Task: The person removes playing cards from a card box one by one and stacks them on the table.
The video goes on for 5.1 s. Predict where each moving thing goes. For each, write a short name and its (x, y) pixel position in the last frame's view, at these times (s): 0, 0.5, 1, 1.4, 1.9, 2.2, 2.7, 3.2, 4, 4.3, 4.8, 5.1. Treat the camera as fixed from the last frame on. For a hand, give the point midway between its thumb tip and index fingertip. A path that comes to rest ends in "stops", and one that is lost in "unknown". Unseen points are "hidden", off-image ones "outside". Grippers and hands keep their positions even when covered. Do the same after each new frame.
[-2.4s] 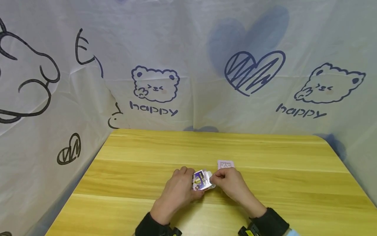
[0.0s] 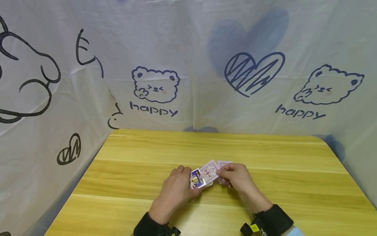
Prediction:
pink-backed playing card: (210, 171) (225, 166) (230, 173) (228, 173) stops
right hand: (216, 170) (230, 155) (229, 158) (227, 159) (227, 160) (227, 161) (228, 160) (228, 159) (211, 172) (208, 178) (210, 183) (211, 181)

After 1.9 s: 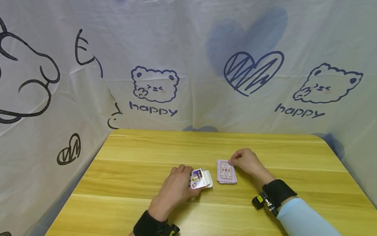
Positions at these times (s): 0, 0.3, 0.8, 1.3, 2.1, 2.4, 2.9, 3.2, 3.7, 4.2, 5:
pink-backed playing card: hidden hidden hidden hidden hidden hidden hidden (210, 179) (208, 173) (209, 171) (228, 158)
right hand: (227, 159) (227, 160) (227, 159) (227, 158) (211, 171) (208, 177) (210, 182) (210, 180) (213, 170) (214, 170) (235, 152)

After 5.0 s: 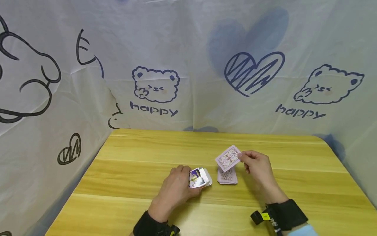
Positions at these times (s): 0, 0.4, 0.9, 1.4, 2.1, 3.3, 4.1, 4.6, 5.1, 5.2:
pink-backed playing card: (229, 159) (233, 167) (230, 171) (228, 171) (227, 167) stops
right hand: (235, 153) (236, 154) (230, 157) (227, 158) (227, 160) (213, 168) (209, 180) (209, 182) (210, 174) (211, 171)

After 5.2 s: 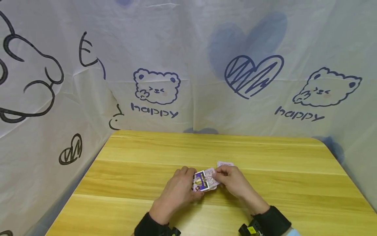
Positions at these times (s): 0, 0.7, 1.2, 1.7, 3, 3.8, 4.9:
pink-backed playing card: (211, 178) (212, 170) (224, 162) (233, 169) (229, 170) stops
right hand: (210, 172) (214, 171) (227, 158) (229, 158) (227, 162) (228, 159) (208, 182)

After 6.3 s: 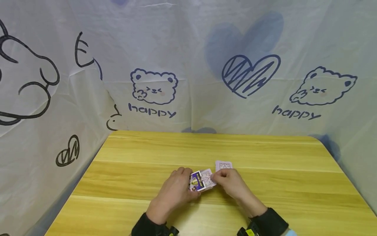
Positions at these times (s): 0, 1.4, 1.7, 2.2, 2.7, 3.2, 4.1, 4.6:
pink-backed playing card: (207, 178) (229, 169) (234, 178) (230, 176) (228, 171) stops
right hand: (210, 176) (232, 154) (231, 158) (226, 159) (226, 159) (225, 160) (215, 165) (207, 180)

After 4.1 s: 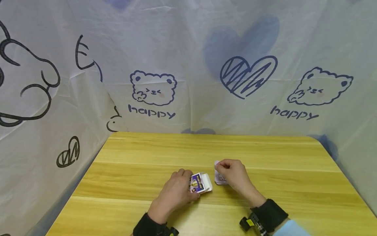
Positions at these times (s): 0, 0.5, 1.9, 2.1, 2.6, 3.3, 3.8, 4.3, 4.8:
pink-backed playing card: hidden hidden hidden (207, 182) (205, 175) (208, 170) (224, 165) (225, 169) (224, 171)
right hand: (214, 165) (206, 180) (207, 187) (207, 183) (208, 177) (214, 167) (228, 156) (225, 157) (224, 161)

